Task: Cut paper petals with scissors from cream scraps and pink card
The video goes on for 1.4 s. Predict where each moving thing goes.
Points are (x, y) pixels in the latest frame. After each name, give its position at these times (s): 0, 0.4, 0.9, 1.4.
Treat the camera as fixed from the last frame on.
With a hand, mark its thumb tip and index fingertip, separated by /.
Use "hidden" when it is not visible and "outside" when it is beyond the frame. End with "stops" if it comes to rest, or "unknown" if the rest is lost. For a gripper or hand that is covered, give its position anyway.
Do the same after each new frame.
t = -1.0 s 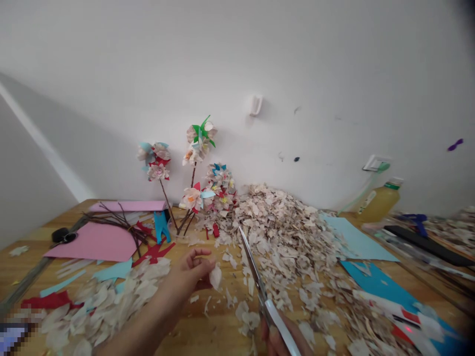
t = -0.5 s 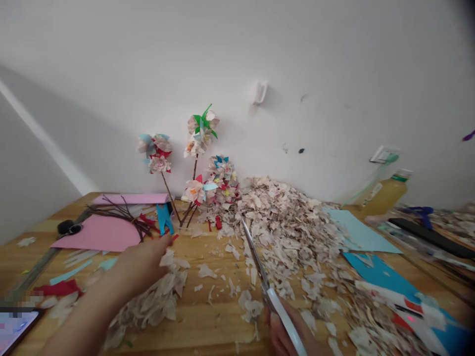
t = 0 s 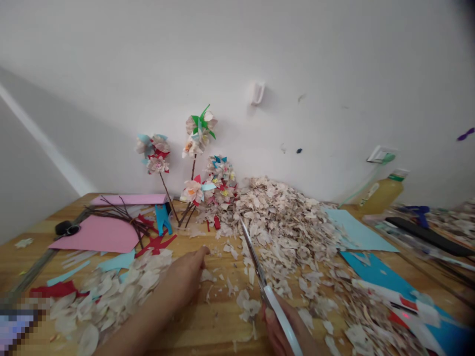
silver scissors: hidden (269, 276) (290, 278) (271, 284)
cream paper petal: (206, 274) (246, 295) (276, 299) (258, 304)
left hand: (196, 269)/(209, 255) (230, 280)/(235, 278) (245, 293)/(244, 266) (262, 311)/(245, 281)

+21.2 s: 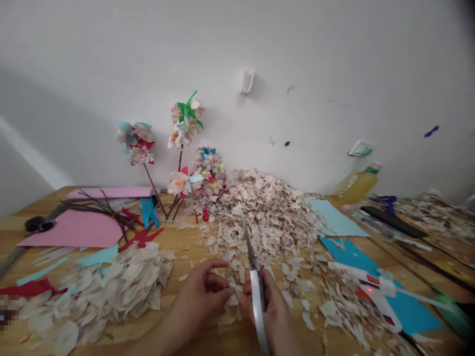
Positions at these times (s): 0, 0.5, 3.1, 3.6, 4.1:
cream paper scrap: (234, 293) (233, 292) (205, 240) (204, 239) (231, 289)
left hand: (238, 292)/(229, 267) (232, 290)/(224, 259) (205, 246)/(193, 235) (204, 244)/(193, 234) (232, 293)/(228, 271)

